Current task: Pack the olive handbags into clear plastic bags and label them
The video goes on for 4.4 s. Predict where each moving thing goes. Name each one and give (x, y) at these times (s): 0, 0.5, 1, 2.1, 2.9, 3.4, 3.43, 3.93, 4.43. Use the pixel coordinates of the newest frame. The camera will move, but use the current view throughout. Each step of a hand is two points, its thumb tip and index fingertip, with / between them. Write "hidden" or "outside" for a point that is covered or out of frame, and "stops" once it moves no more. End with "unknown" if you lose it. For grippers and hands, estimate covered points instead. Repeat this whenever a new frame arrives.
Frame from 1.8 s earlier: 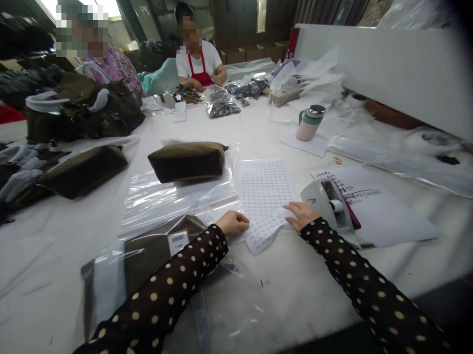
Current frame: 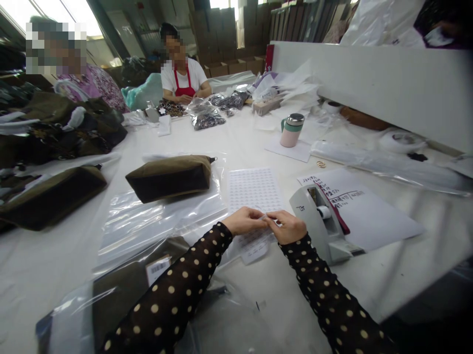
olive handbag in clear plastic bag: (122, 295) (122, 295) (122, 295) (122, 295) (122, 295) (122, 295) (122, 295) outside outside
sheet of sticker labels: (253, 206) (255, 208) (255, 210) (257, 207) (253, 216) stops
small sticker label: hidden hidden hidden (258, 223) (273, 213) (154, 311) (137, 318) outside (47, 344)
right hand: (267, 216)/(265, 216) (262, 220)/(262, 219) (260, 220)/(262, 219) (261, 223)/(263, 226) (275, 213)/(278, 223) (154, 311)/(178, 317) (134, 322)/(161, 326) outside (37, 336)/(62, 335)

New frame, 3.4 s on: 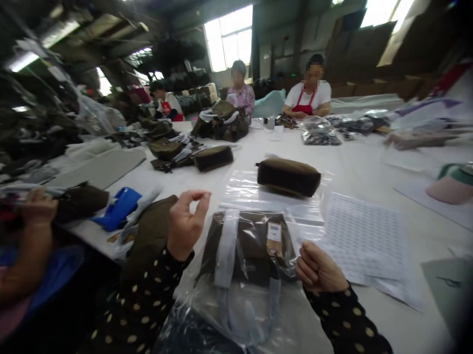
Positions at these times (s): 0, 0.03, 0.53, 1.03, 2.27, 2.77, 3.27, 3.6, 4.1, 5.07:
olive handbag in clear plastic bag: (248, 251) (248, 251) (230, 255) (228, 255) (216, 253) (228, 271) (217, 289) (235, 258) (258, 224) (268, 255)
small sticker label: (298, 242) (289, 237) (212, 222) (217, 222) hidden hidden hidden hidden hidden hidden
left hand: (213, 199)/(215, 195) (205, 209)/(208, 205) (228, 260)/(226, 241) (205, 237)/(211, 227) unknown
right hand: (304, 240)/(311, 257) (293, 238)/(299, 253) (216, 218)/(219, 224) (219, 215)/(220, 223) (183, 269)/(197, 254) (340, 241)/(337, 251) (428, 267)/(425, 261) (387, 163)/(395, 164) (381, 308)/(373, 306) (257, 343)/outside

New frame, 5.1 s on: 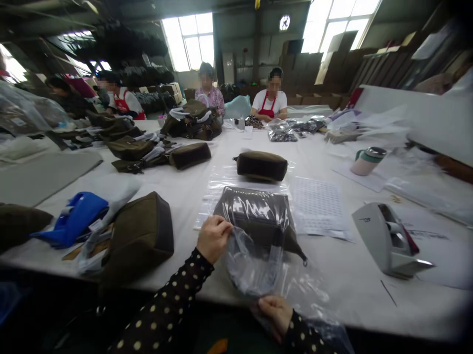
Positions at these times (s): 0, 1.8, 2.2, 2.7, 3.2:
olive handbag in clear plastic bag: (257, 226) (263, 215) (262, 217) (259, 221) (256, 224)
left hand: (231, 228)/(232, 230) (257, 234)/(258, 221) (256, 235)/(257, 223) (253, 239)/(248, 225) (252, 242)/(240, 225)
right hand: (257, 297)/(254, 313) (426, 243)/(427, 241) (434, 283)/(451, 285) (320, 236)/(318, 222) (250, 226)/(249, 211)

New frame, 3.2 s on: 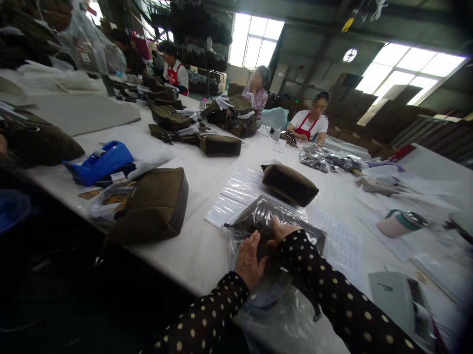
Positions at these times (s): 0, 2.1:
olive handbag in clear plastic bag: (275, 241) (270, 257)
left hand: (264, 257)/(259, 235) (262, 278)/(260, 251)

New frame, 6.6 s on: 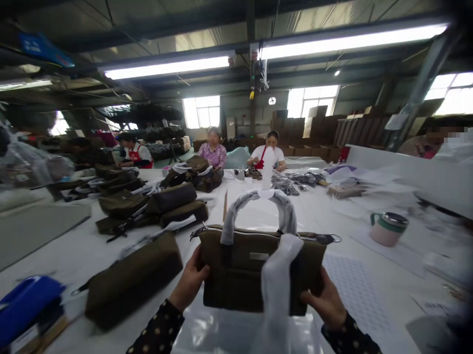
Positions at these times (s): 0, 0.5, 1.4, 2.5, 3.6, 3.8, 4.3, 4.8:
olive handbag with wrapped handles: (262, 270) outside outside outside hidden hidden outside outside
left hand: (209, 265)/(206, 242) outside outside outside unknown
right hand: (299, 291)/(304, 261) outside outside outside unknown

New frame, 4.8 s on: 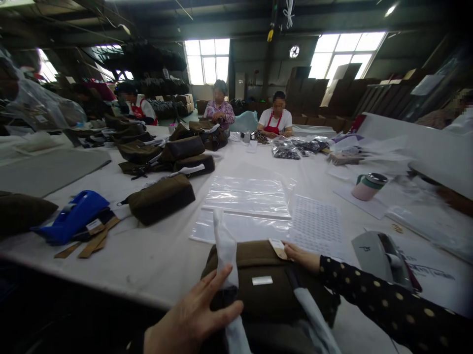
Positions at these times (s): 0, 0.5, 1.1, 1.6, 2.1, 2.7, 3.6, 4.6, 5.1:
olive handbag with wrapped handles: (268, 285) (253, 279) (260, 268) (254, 255) (248, 280) (248, 297) (253, 283) stops
empty clear plastic bag: (240, 228) (240, 228) (240, 228) (240, 228) (240, 228) (240, 228) (240, 228) (245, 219) (246, 208)
left hand: (216, 312)/(240, 306) (206, 323)/(221, 326) (242, 252)/(241, 229) (248, 258)/(249, 238) (240, 297)/(245, 272) (244, 265)/(245, 241) (210, 246)/(217, 239) (232, 218)/(229, 216) (223, 199)/(222, 201)

